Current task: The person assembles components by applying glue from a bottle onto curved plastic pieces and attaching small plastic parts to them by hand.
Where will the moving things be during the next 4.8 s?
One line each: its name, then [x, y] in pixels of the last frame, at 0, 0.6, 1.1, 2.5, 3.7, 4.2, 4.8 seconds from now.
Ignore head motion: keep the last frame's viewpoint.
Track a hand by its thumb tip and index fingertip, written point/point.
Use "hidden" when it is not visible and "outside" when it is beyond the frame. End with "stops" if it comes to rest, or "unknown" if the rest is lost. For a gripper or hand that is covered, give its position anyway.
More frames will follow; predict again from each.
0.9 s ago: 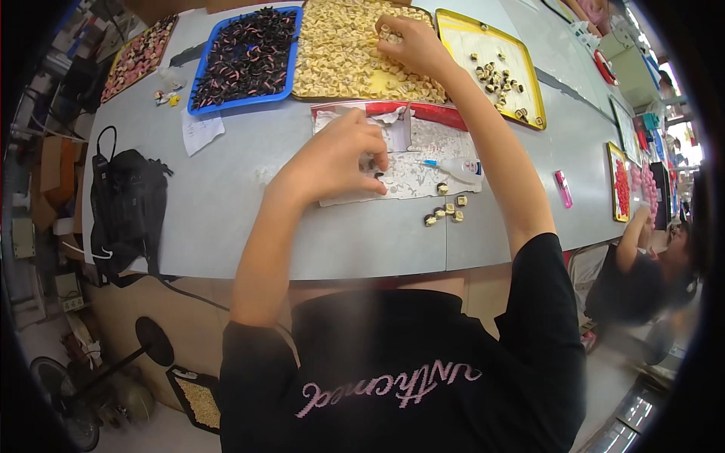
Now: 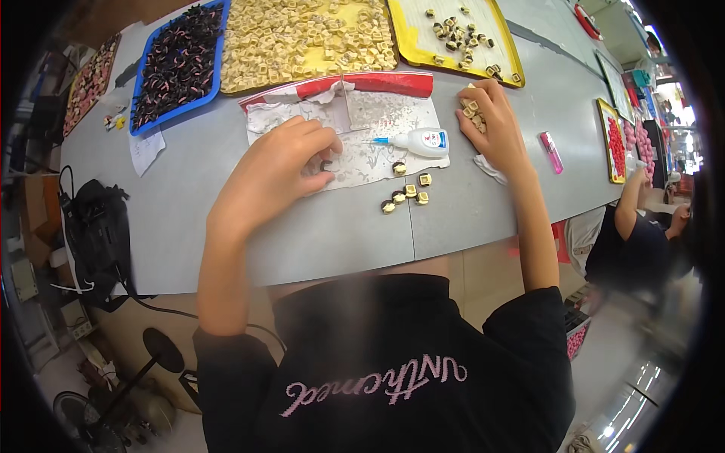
white glue bottle with blue nozzle: [421, 142] [417, 145] [470, 83] [432, 93] [430, 93] [436, 90] [439, 86]
black C-shaped plastic piece: hidden hidden [365, 135] [374, 143] hidden [377, 146] [373, 144]
left hand: [327, 177]/[329, 155] [352, 160]/[360, 145] [367, 147]/[360, 125] [376, 156]/[355, 124] unknown
right hand: [462, 115]/[466, 99] [429, 163]/[426, 129] [467, 88]/[467, 69] [445, 71]/[427, 85] [446, 71]/[426, 83] [449, 69]/[427, 82] [456, 67]/[435, 77]

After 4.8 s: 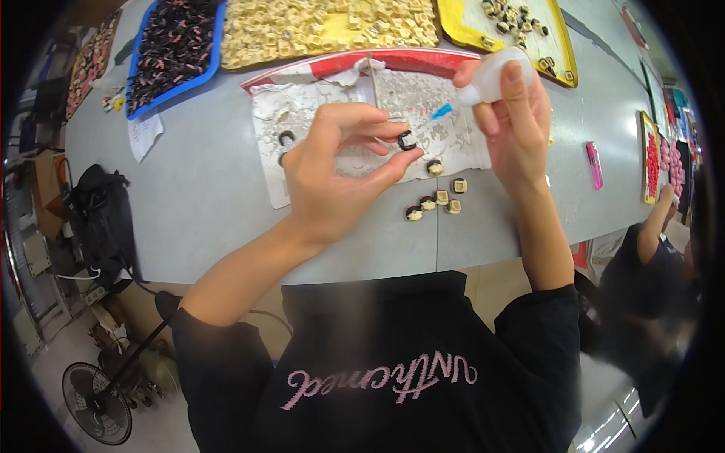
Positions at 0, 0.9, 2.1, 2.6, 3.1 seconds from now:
white glue bottle with blue nozzle: [492, 78] [447, 121] stops
black C-shaped plastic piece: [406, 140] [397, 131] [404, 133] [422, 163] [430, 187]
small cream square plastic part: hidden hidden [413, 132] [429, 162] [436, 185]
left hand: [404, 155]/[374, 113] [400, 143]/[371, 103] [410, 150]/[364, 105] [411, 164]/[404, 146] [423, 189]/[427, 171]
right hand: [519, 62]/[489, 67] [505, 77]/[522, 77] [429, 142]/[427, 128] [431, 166]/[428, 125] [441, 191]/[448, 135]

